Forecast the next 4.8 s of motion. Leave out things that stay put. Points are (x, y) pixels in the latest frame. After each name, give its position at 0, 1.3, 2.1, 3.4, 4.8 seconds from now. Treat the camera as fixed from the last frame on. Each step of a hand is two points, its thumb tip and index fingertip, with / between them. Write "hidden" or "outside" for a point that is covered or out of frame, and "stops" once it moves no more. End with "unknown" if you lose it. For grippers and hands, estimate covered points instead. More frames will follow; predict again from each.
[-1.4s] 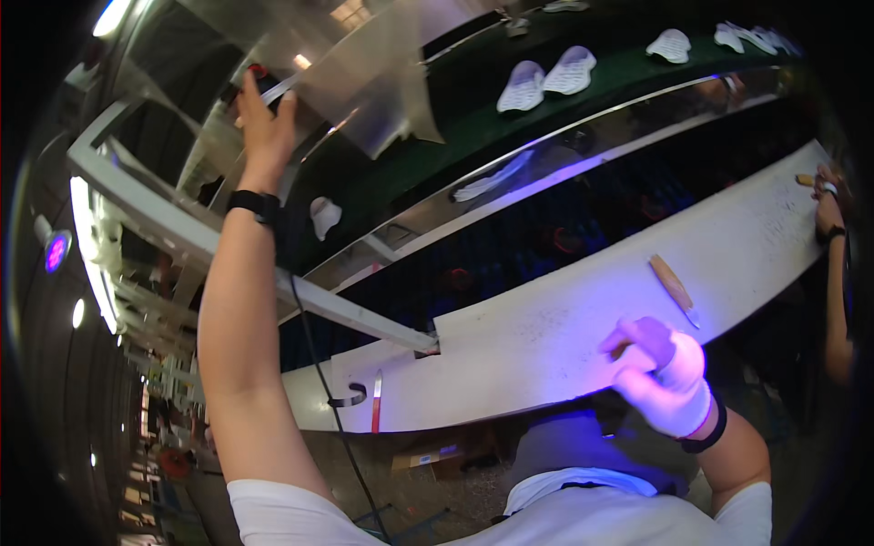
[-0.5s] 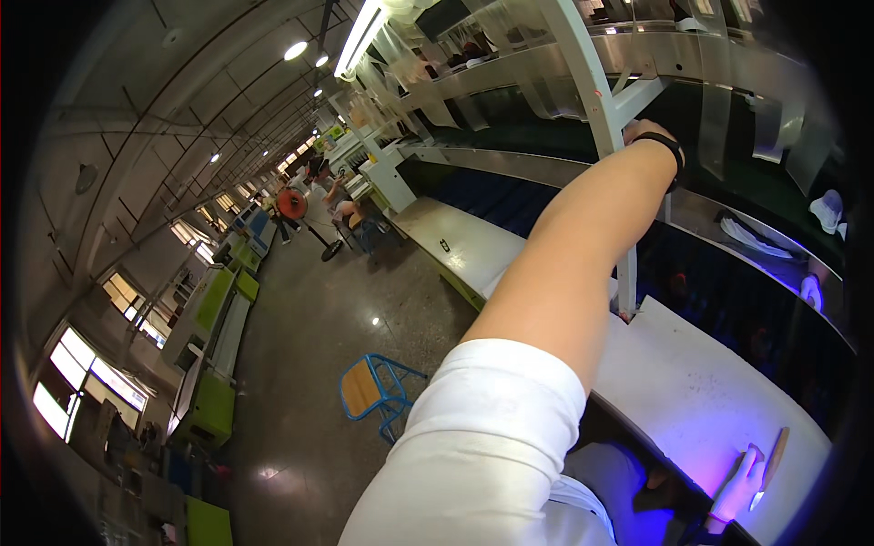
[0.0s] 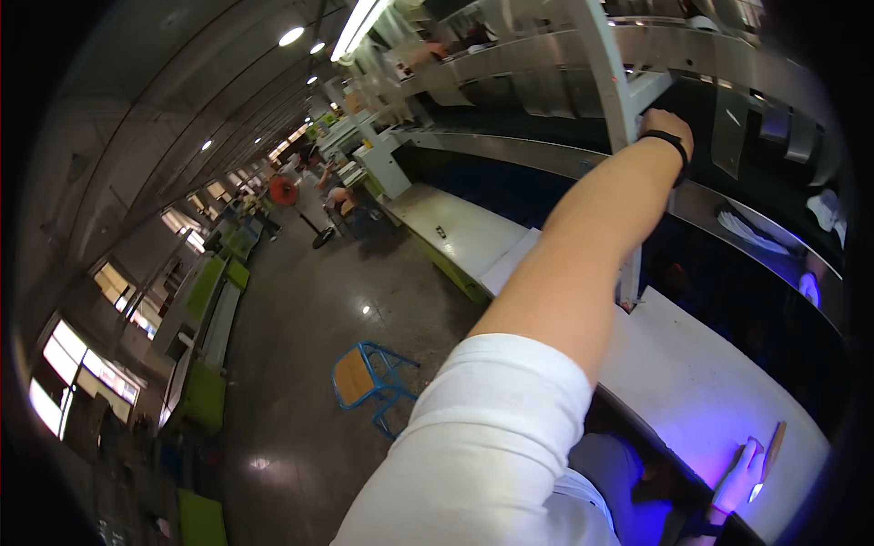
white shoe sole: (661, 135) (661, 135) (724, 472) (652, 485) (632, 449)
black and pink shoe upper: hidden (657, 270) (702, 388) (696, 447) (677, 427)
left hand: (674, 147)/(669, 139) (673, 273)/(672, 272) (702, 404)/(704, 383) (670, 472)/(669, 454) (654, 446)/(671, 424)
right hand: (752, 446)/(748, 441) (723, 449)/(730, 444) (739, 473)/(745, 465) (675, 474)/(690, 481) (652, 454)/(680, 457)

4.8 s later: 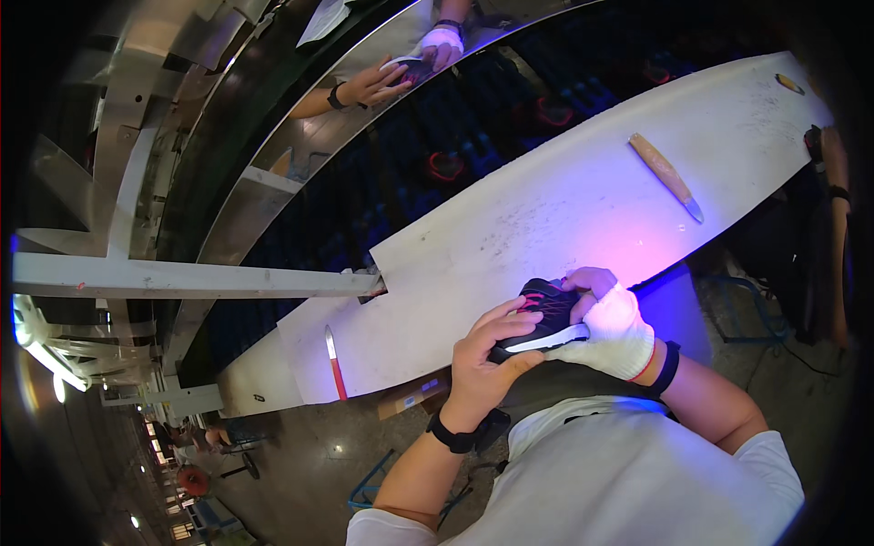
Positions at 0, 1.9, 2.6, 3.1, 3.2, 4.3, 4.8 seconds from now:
white shoe sole: (545, 341) (635, 311) (574, 261) (593, 240) (593, 259) (564, 316) hidden
black and pink shoe upper: (541, 314) (626, 288) (539, 270) (558, 254) (557, 244) (537, 298) hidden
left hand: (544, 362)/(530, 326) (637, 326)/(612, 305) (561, 302)/(543, 232) (582, 285)/(550, 251) (581, 279)/(549, 243) (560, 322)/(540, 286) unknown
right hand: (556, 351)/(582, 322) (652, 313)/(649, 282) (588, 252)/(570, 221) (575, 190)/(567, 203) (552, 198)/(546, 212) (564, 337)/(572, 270) (613, 214)/(616, 200)

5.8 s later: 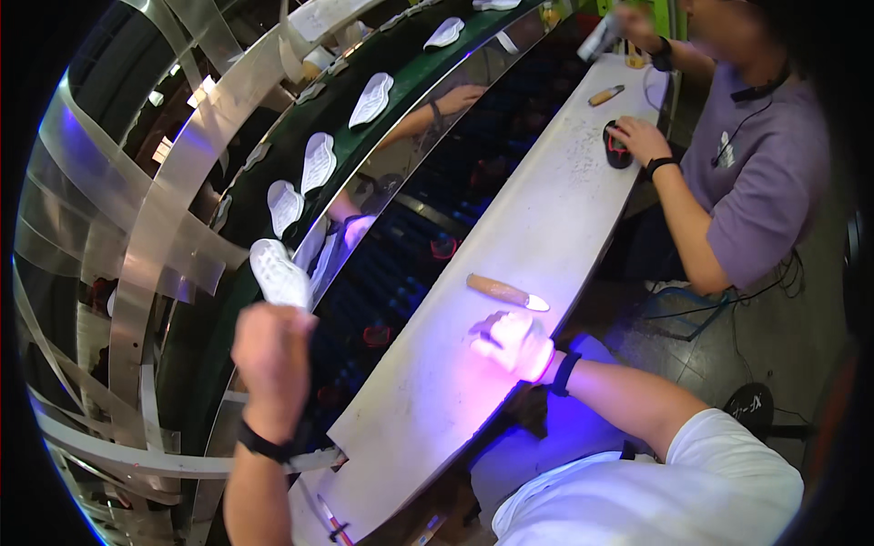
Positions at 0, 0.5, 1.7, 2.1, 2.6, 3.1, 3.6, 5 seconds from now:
white shoe sole: (280, 277) (483, 375) (485, 372) (505, 355) (492, 420) (493, 435) (497, 438) (472, 462)
black and pink shoe upper: (377, 336) (328, 362) (434, 415) (436, 402) (470, 403) (469, 414) (473, 419) (455, 443)
left hand: (309, 317)/(301, 319) (336, 359)/(326, 363) (467, 442)/(467, 415) (438, 406)/(430, 389) (479, 427)/(469, 423) (499, 447)/(474, 439) (499, 449)/(473, 446) (478, 458)/(433, 431)
right hand: (480, 347)/(483, 333) (481, 366)/(472, 352) (514, 394)/(506, 379) (503, 360)/(501, 351) (494, 419)/(502, 401) (494, 441)/(501, 425) (495, 447)/(504, 426) (482, 453)/(481, 440)

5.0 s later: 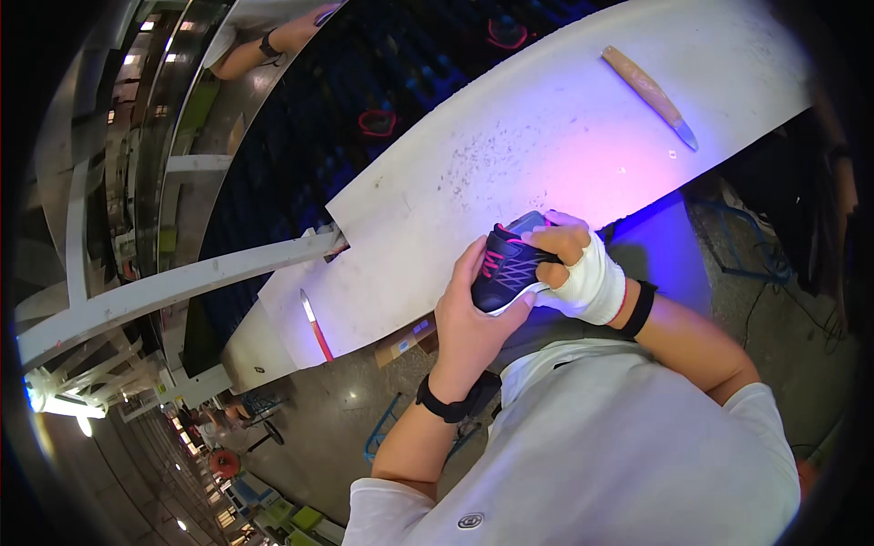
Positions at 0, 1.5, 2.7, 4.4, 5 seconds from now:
white shoe sole: (520, 298) (641, 262) (554, 183) hidden hidden
black and pink shoe upper: (509, 265) (629, 232) (515, 198) hidden hidden
white shoe sole: outside outside outside outside (184, 51)
left hand: (534, 298)/(482, 237) (616, 269)/(601, 249) (554, 229)/(507, 197) unknown
right hand: (533, 287)/(544, 273) (643, 271)/(656, 237) (528, 121)/(528, 148) (581, 148)/(588, 140) (584, 155)/(592, 149)

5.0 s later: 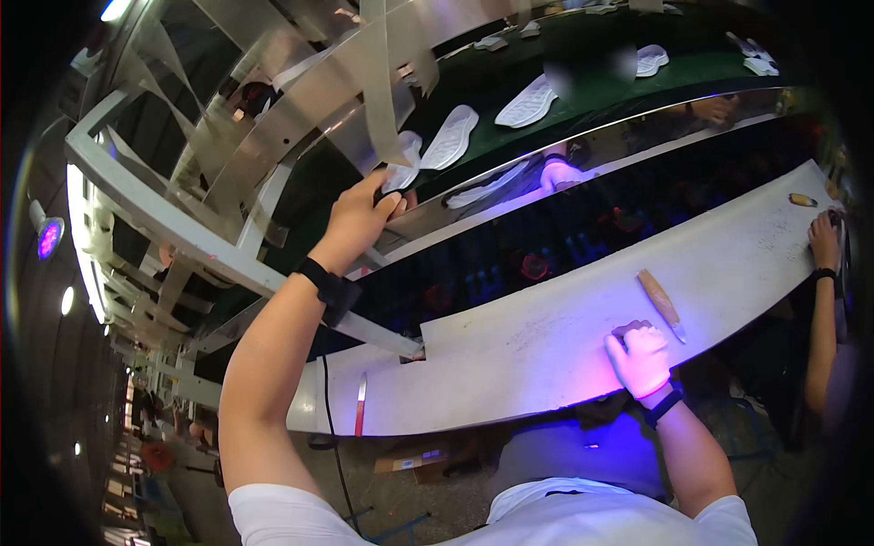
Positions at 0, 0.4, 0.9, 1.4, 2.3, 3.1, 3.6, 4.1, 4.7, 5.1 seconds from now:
white shoe sole: (400, 162) (428, 145) (590, 348) (590, 348) (590, 348) (612, 346) (630, 353) (589, 397) (586, 410) (578, 411)
black and pink shoe upper: (437, 296) hidden hidden hidden hidden (542, 371) (570, 364) (580, 372) (575, 382) (572, 377)
left hand: (383, 193)/(378, 178) (424, 159)/(418, 158) (538, 334)/(544, 314) (415, 293)/(400, 292) (414, 288)/(397, 282) (540, 420)/(565, 400) (577, 374)/(571, 348) (577, 400)/(577, 392) (587, 422)/(565, 413) (560, 410)/(566, 393)
right hand: (610, 341)/(617, 338) (602, 339)/(617, 339) (596, 344)/(609, 323) (597, 359)/(601, 344) (603, 350)/(608, 350) (618, 396)/(622, 378) (644, 350)/(645, 342) (597, 401)/(609, 393) (590, 419)/(608, 408) (567, 428)/(594, 409)

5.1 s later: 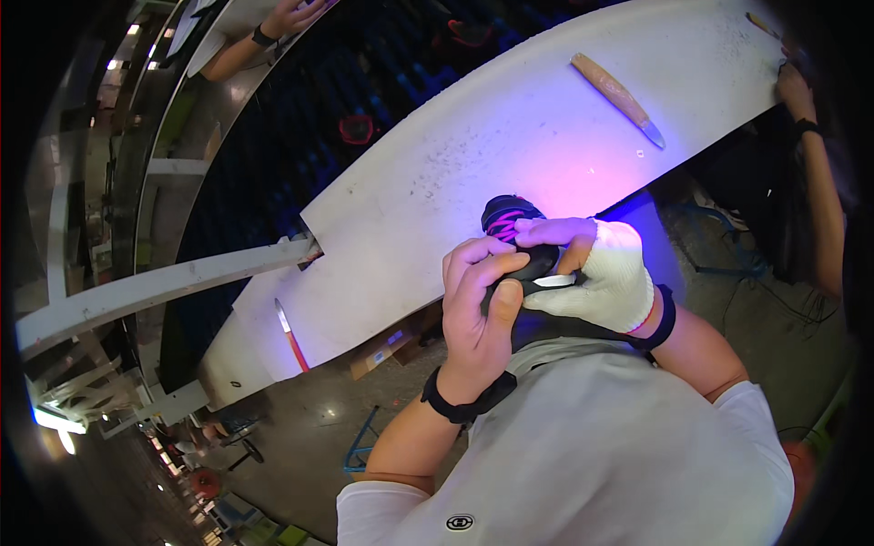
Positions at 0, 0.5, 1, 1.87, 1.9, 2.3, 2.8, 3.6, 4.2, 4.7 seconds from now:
white shoe sole: (544, 284) (506, 293) (486, 296) (572, 269) (573, 270) (577, 260) (622, 221) (518, 172) (556, 177) (506, 259)
black and pink shoe upper: (519, 239) (494, 255) (476, 266) (561, 231) (560, 233) (559, 223) (612, 198) (480, 198) (540, 191) (470, 246)
left hand: (515, 286)/(515, 256) (517, 316)/(489, 277) (496, 299)/(446, 243) (578, 276)/(552, 259) (582, 275)/(554, 260) (589, 267)/(552, 247) (605, 246)/(588, 202) (515, 226)/(475, 199) (564, 233)/(499, 187) (494, 267)/(465, 234)
right hand: (533, 302)/(564, 268) (528, 285)/(536, 258) (499, 291)/(512, 262) (563, 301)/(563, 235) (563, 300)/(565, 234) (576, 287)/(582, 234) (632, 218)/(633, 182) (495, 126)/(491, 126) (542, 123)/(486, 140) (510, 285)/(500, 210)

